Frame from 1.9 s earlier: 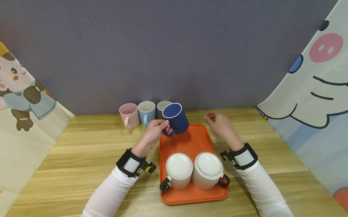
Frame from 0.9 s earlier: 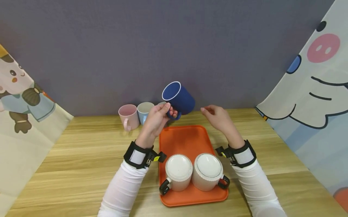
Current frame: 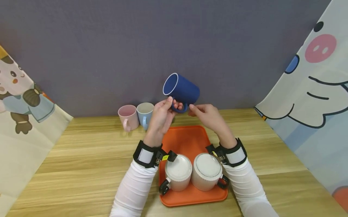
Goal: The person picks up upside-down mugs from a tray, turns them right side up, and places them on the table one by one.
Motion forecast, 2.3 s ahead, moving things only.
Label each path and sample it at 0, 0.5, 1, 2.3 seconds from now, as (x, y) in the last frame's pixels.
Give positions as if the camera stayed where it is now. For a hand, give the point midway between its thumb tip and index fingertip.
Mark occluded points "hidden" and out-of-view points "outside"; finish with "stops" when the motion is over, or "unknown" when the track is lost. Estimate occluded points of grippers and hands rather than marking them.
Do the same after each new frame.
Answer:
left hand: (174, 100) (178, 98) (180, 99) (185, 100)
right hand: (191, 109) (188, 106) (190, 104) (199, 96)

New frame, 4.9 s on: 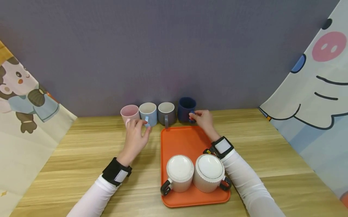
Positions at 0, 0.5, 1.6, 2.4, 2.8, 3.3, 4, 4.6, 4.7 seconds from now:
left hand: (149, 126) (143, 128) (130, 131) (123, 133) (124, 133) (131, 130) (137, 129) (144, 128) (145, 128)
right hand: (192, 114) (191, 116) (189, 117) (188, 117) (194, 114) (203, 122) (215, 143) (226, 165) (226, 169)

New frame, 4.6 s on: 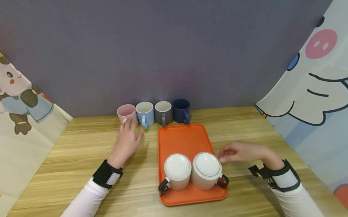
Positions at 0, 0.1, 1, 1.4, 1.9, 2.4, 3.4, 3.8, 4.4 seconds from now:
white ribbed mug with black rim: (206, 171) (206, 171) (206, 171) (206, 171) (206, 170) (205, 169) (204, 161) (205, 153) (206, 142)
left hand: (141, 128) (142, 127) (152, 125) (157, 125) (162, 124) (163, 125) (164, 122) (163, 119) (164, 116)
right hand: (223, 162) (223, 166) (227, 182) (225, 183) (225, 181) (225, 178) (226, 163) (226, 155) (226, 142)

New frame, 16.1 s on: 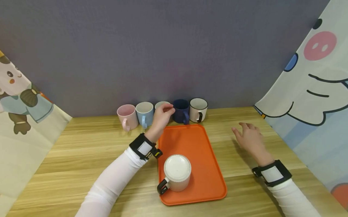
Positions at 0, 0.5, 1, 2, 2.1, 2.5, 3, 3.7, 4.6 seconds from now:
left hand: (175, 108) (167, 116) (162, 122) (157, 143) (157, 145) (160, 156) (165, 185) (171, 189) (171, 184)
right hand: (240, 126) (233, 126) (223, 126) (209, 127) (208, 127) (204, 128) (200, 128) stops

